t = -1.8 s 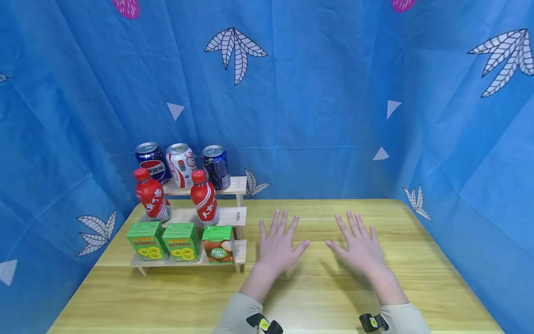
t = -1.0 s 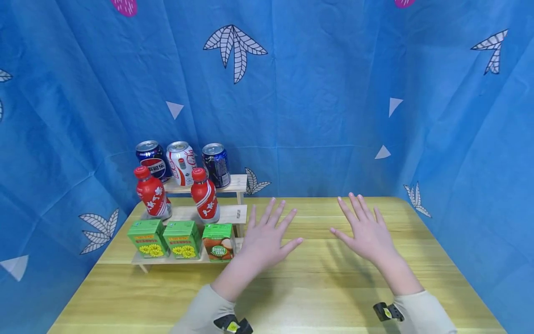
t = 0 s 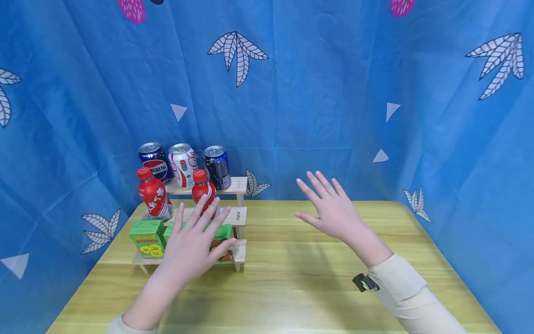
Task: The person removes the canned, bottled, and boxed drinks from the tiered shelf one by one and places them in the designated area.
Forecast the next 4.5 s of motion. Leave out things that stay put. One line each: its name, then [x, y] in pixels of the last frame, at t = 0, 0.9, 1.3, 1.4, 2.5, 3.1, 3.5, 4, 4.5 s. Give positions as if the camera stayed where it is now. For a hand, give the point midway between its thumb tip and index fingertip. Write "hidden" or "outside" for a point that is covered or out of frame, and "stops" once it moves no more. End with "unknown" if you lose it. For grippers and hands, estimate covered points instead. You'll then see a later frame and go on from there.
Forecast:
left hand: [235, 224] [154, 235] [145, 246] [141, 249] [150, 264] stops
right hand: [299, 197] [249, 171] unknown

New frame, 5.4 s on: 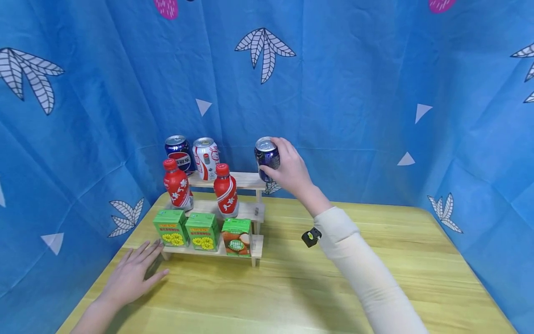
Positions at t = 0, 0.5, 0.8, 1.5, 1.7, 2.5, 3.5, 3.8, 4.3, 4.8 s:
dark blue Pepsi can: [268, 160] [288, 161] [301, 165] [326, 172] [335, 176] [370, 195] [390, 213] [393, 217] [396, 221] [397, 224]
right hand: [267, 153] [286, 155] [300, 159] [325, 167] [334, 170] [370, 189] [392, 204] [396, 208] [399, 212] [401, 215]

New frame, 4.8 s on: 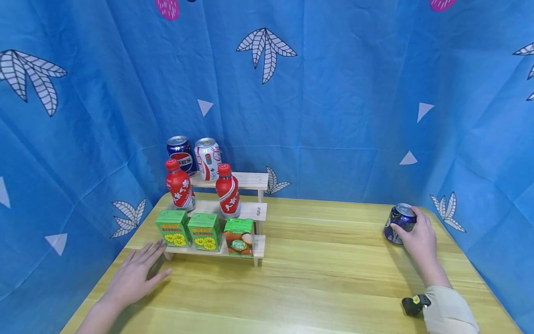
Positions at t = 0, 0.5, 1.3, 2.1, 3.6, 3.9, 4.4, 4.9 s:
right hand: [403, 215] [403, 217] [402, 203] [378, 186] [288, 165] [276, 162] [256, 156] [240, 153]

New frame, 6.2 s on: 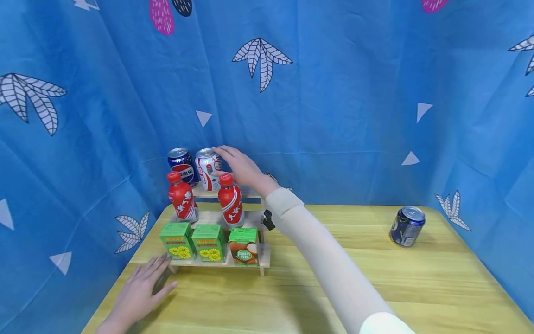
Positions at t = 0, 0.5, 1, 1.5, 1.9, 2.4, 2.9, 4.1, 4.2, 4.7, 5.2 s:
white Coca-Cola can: [209, 170] [209, 170] [209, 169] [211, 170] [219, 168] [230, 167] [242, 167] [279, 173] [282, 174] [300, 180] [320, 189]
right hand: [215, 161] [210, 160] [210, 160] [212, 160] [220, 159] [231, 158] [243, 158] [280, 164] [284, 165] [302, 172] [322, 182]

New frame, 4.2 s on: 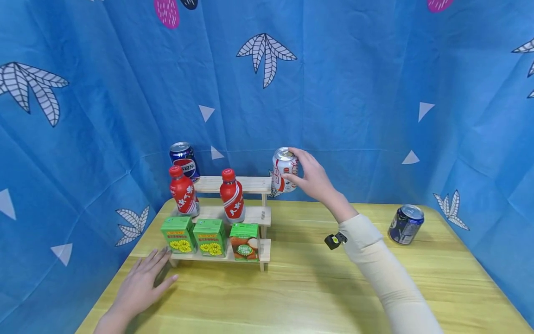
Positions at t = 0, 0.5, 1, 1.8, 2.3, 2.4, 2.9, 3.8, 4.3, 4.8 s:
white Coca-Cola can: [285, 171] [303, 177] [323, 187] [343, 204] [352, 212] [353, 212] [359, 216] [363, 220] stops
right hand: [287, 162] [305, 169] [325, 180] [346, 197] [353, 204] [355, 205] [361, 208] [366, 210] stops

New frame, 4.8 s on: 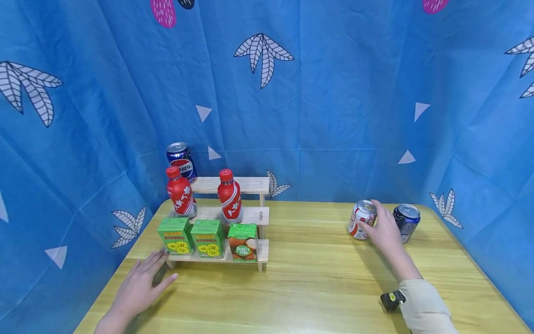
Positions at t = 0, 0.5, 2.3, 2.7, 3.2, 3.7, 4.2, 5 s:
right hand: [366, 210] [361, 198] [256, 169] [227, 167] [199, 161] [182, 152] stops

